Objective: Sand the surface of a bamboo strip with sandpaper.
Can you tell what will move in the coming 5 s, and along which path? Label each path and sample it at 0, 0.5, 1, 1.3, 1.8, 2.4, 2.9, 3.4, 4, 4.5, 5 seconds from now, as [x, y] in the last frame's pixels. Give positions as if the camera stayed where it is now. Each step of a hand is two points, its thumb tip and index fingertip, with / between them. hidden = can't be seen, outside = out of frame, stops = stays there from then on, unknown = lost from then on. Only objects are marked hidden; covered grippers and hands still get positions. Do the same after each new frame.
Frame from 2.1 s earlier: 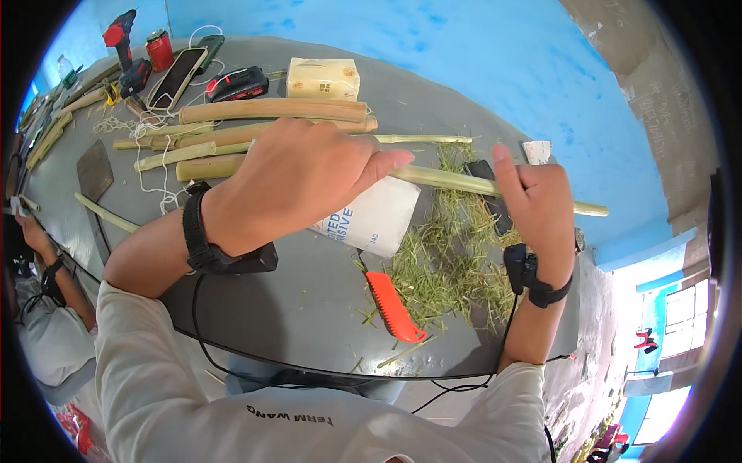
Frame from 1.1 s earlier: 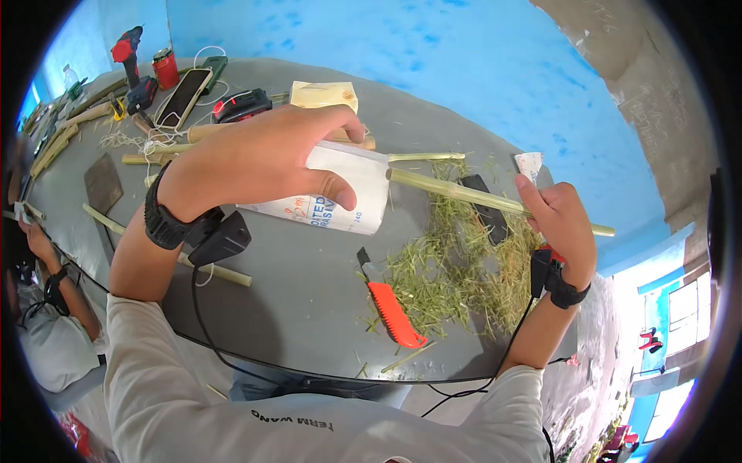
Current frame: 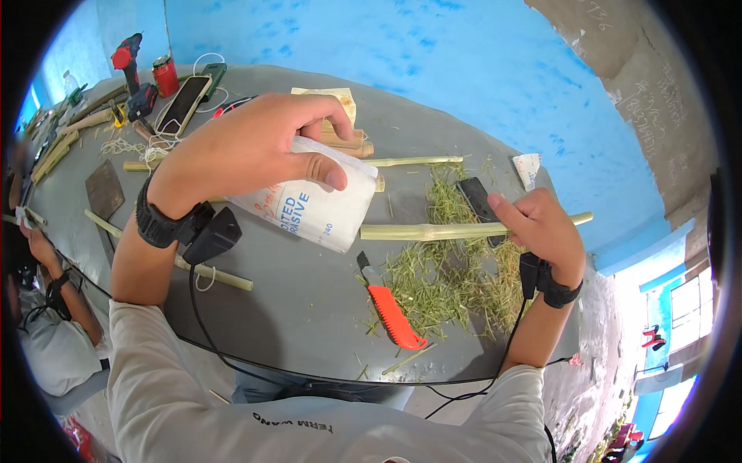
pale green bamboo strip: [480, 230] [475, 235] [453, 204] [444, 225] [447, 231] [446, 212] [431, 223] [429, 222] [419, 227] [421, 222] [428, 207]
white printed sandpaper sheet: [313, 197] [314, 198] [345, 163] [343, 178] [339, 190] [350, 223] [359, 215] [358, 206] [344, 240] [357, 231] [369, 201]
left hand: [334, 187]/[337, 136] [329, 185]/[336, 140] [360, 158]/[334, 135] [364, 145]/[341, 137] [360, 142]/[322, 148] [363, 188]/[342, 184] [335, 248]/[366, 213] [339, 219]/[348, 212] [352, 220]/[346, 220] [321, 274]/[343, 237] [365, 190]/[362, 177]
right hand: [492, 200]/[518, 237] [486, 206]/[516, 242] [462, 204]/[495, 229] [448, 229]/[491, 241] [446, 245]/[491, 244] [459, 227]/[498, 234] [445, 230]/[483, 232] [440, 228]/[483, 230] [437, 234]/[463, 240] [436, 228]/[464, 240] [441, 216]/[471, 227]

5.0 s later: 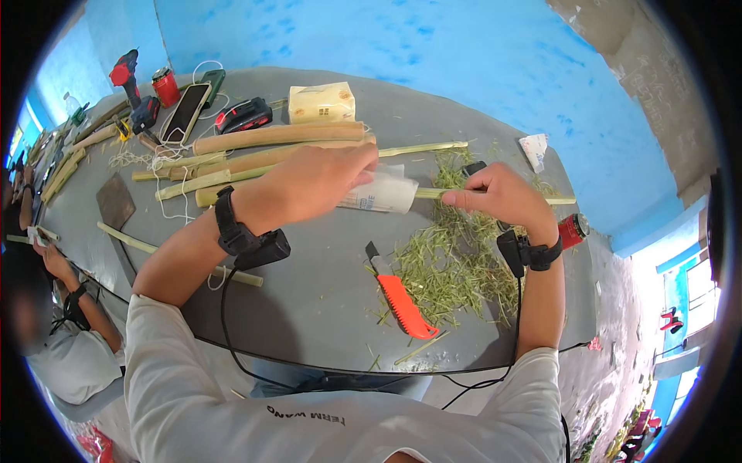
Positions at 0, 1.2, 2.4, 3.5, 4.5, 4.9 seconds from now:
pale green bamboo strip: [434, 193] [446, 183] [464, 172] [459, 174] [464, 172] [458, 183]
white printed sandpaper sheet: [371, 191] [355, 207] [346, 195] [348, 189] [358, 170] [348, 194]
left hand: [367, 181]/[363, 168] [368, 175]/[365, 171] [360, 172]/[356, 170] [356, 167]/[353, 156] [356, 142]/[354, 127] [363, 161]/[346, 155]
right hand: [447, 202]/[479, 212] [456, 194]/[493, 193] [477, 186]/[506, 187] [455, 185]/[492, 184] [464, 189]/[493, 188] [454, 197]/[488, 193]

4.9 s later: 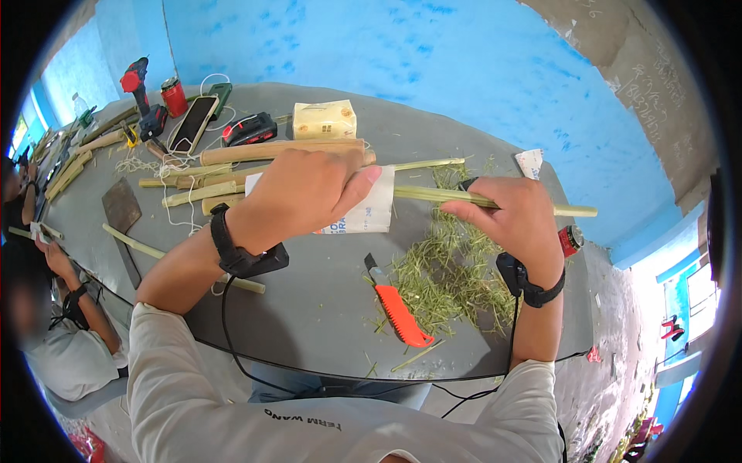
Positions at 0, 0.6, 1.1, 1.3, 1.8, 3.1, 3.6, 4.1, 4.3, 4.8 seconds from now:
pale green bamboo strip: [452, 197] [464, 190] [444, 201] [431, 208] [456, 192] [435, 229] [431, 215] [448, 197] [429, 210] [440, 195]
white printed sandpaper sheet: [348, 206] [340, 208] [346, 204] [357, 222] [341, 196] [364, 248] [356, 234] [324, 202] [336, 219] [323, 196]
left hand: [363, 176]/[346, 170] [343, 179]/[353, 162] [350, 176]/[337, 173] [366, 187]/[329, 200] [342, 165]/[336, 156] [375, 215]/[346, 224] [356, 201]/[338, 202] [328, 174]/[323, 170] [333, 181]/[327, 178] [332, 164]/[307, 181]
right hand: [448, 210]/[481, 206] [460, 206]/[487, 192] [437, 216]/[469, 212] [425, 221]/[460, 218] [473, 207]/[501, 211] [425, 239]/[458, 235] [453, 202]/[478, 219] [468, 185]/[487, 210] [453, 193]/[477, 214] [463, 180]/[479, 210]

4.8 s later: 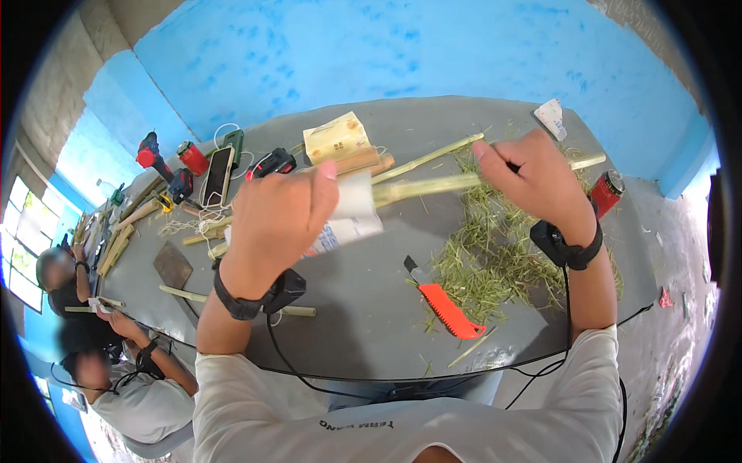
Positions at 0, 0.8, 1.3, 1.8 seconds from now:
pale green bamboo strip: [452, 183] [432, 205] [440, 193] [413, 236]
white printed sandpaper sheet: [339, 216] [352, 235] [340, 219] [363, 254]
left hand: [337, 184]/[320, 206] [350, 193]/[316, 223] [345, 191]/[318, 217] [367, 216]/[333, 245]
right hand: [469, 161]/[498, 186] [452, 176]/[481, 194] [455, 183]/[482, 201] [417, 235]/[454, 247]

